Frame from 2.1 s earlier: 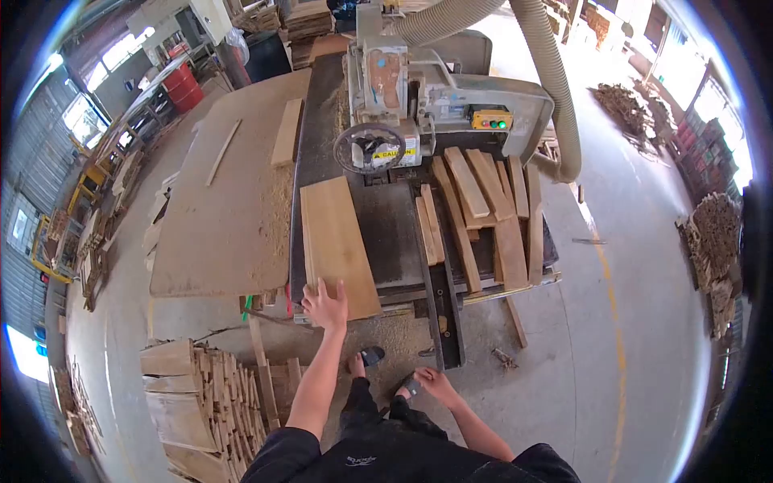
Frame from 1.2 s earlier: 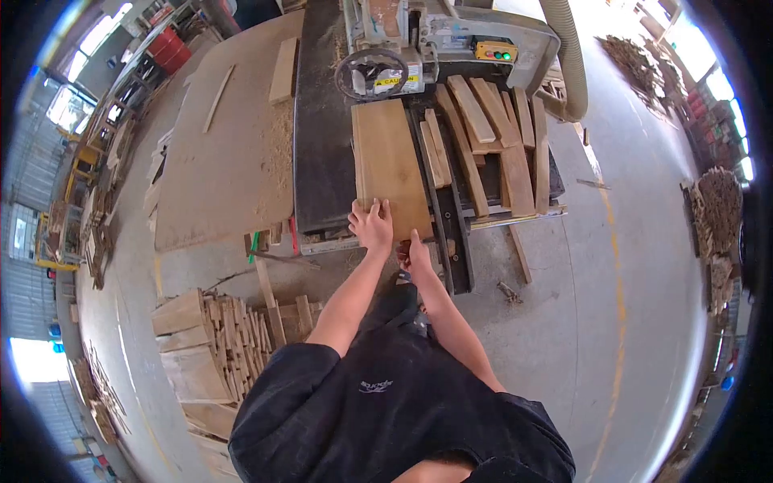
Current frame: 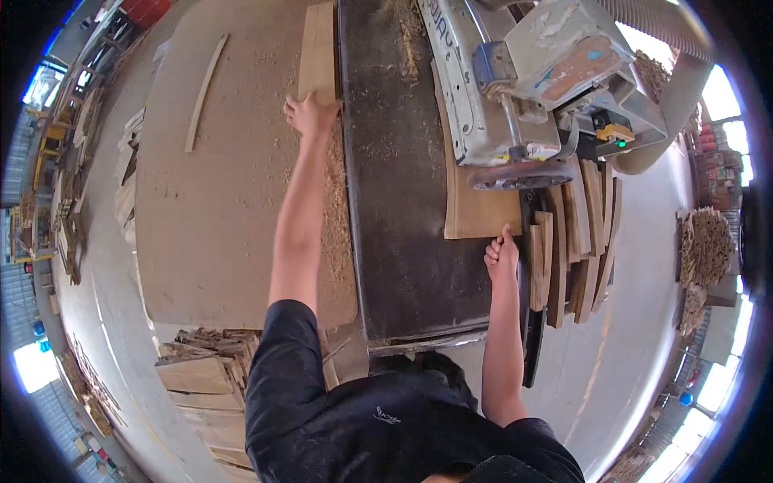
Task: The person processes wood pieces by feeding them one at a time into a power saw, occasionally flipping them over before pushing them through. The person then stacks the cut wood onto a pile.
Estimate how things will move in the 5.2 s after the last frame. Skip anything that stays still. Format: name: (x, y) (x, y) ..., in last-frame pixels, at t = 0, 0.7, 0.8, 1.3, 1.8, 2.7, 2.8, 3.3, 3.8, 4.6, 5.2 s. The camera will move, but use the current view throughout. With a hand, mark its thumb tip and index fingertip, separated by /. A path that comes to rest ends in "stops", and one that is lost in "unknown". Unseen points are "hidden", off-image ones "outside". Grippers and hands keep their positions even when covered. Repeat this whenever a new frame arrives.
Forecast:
wide wooden board: (478, 199) (454, 162) (454, 162) hidden hidden hidden hidden hidden hidden hidden hidden
narrow wooden plank: (318, 52) (306, 248) (312, 291) (442, 334) (503, 312) (509, 271) stops
left hand: (334, 102)/(312, 92) (303, 311)/(311, 290) (296, 342)/(322, 319) (443, 383)/(432, 361) (504, 342)/(499, 323) (519, 310)/(517, 285) stops
right hand: (510, 226)/(500, 241) (478, 271)/(468, 276) (466, 305)/(456, 308) (451, 387)/(447, 373) (481, 370)/(472, 368) (504, 330)/(486, 337) stops

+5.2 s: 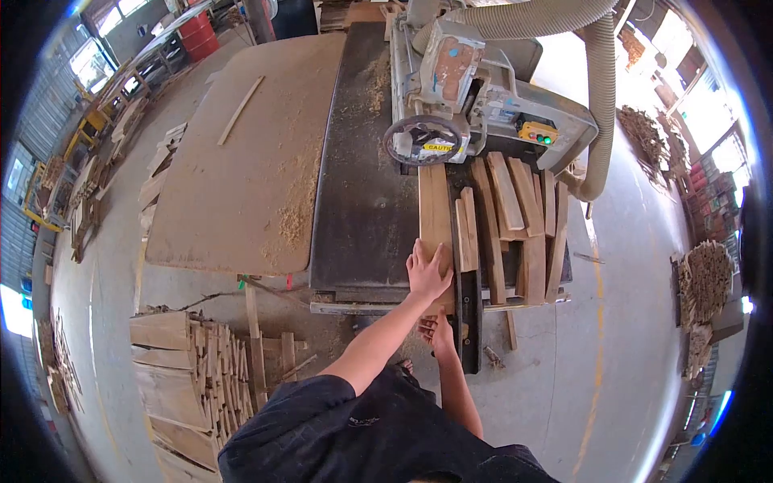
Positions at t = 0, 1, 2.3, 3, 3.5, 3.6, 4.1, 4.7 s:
bark-edged wooden plank: hidden hidden hidden (319, 82) (273, 161) (255, 171) (236, 180) (236, 180)
tapered light wooden board: hidden hidden hidden hidden hidden hidden (344, 31) (301, 90)
left hand: (449, 269)/(440, 242) (451, 272)/(444, 244) (338, 106)/(329, 100) (330, 128)/(315, 113) (276, 187)/(268, 172) (259, 190)/(249, 180) (297, 121)/(279, 113) (302, 130)/(290, 116)

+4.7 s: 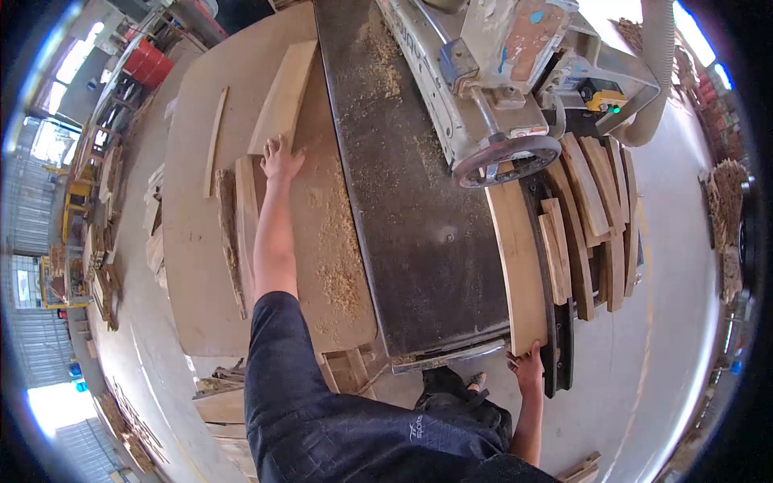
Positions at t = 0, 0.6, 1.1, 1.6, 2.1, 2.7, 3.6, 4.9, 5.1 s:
narrow wooden plank: (519, 266) (519, 266) (533, 279) (523, 215) (500, 210) (495, 188) hidden hidden hidden
tapered light wooden board: (283, 97) (301, 163) (303, 210) (303, 210) (303, 210) (333, 276) (509, 270) (493, 195) (490, 187)
left hand: (305, 149)/(281, 134) (333, 230)/(312, 218) (528, 306)/(508, 294) (510, 219)/(483, 210) (368, 217)/(314, 209) (307, 313)/(357, 284) (532, 322)/(512, 307) (342, 298)/(324, 290) (265, 290)/(228, 290)
right hand: (540, 342)/(519, 342) (537, 336)/(524, 340) (534, 345)/(516, 355) (520, 271)/(516, 290) (522, 223)/(515, 243) (494, 257)/(479, 266) (531, 349)/(519, 349) (512, 208)/(507, 226) (509, 200)/(502, 218)

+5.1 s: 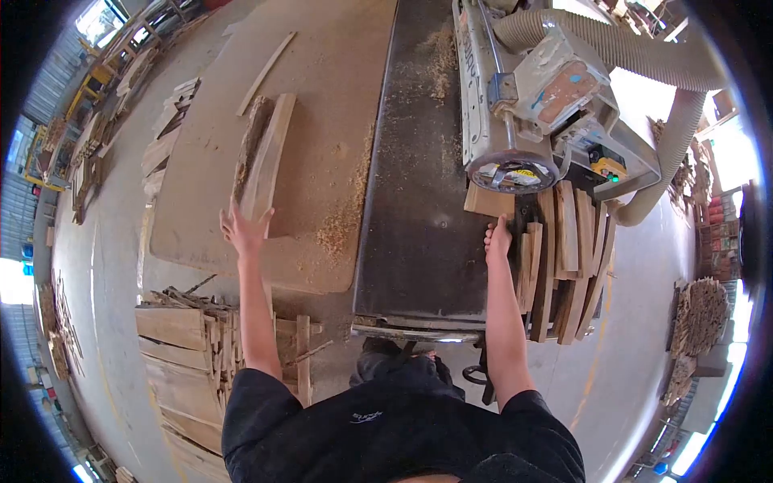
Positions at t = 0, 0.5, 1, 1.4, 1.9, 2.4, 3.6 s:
bark-edged wooden plank: (262, 158) (264, 162) (282, 205) (308, 206) (402, 275) (459, 298) (483, 272)
left hand: (267, 209)/(232, 197) (283, 226)/(243, 212) (252, 265)/(299, 222) (322, 275)/(341, 268) (411, 367)/(384, 319) (448, 382)/(436, 334) (460, 352)/(458, 295)
right hand: (502, 214)/(491, 226) (491, 254)/(480, 261) (482, 253)/(476, 259) (424, 258)/(401, 258) (431, 340)/(433, 330) (478, 369)/(479, 354) (484, 345)/(500, 330)

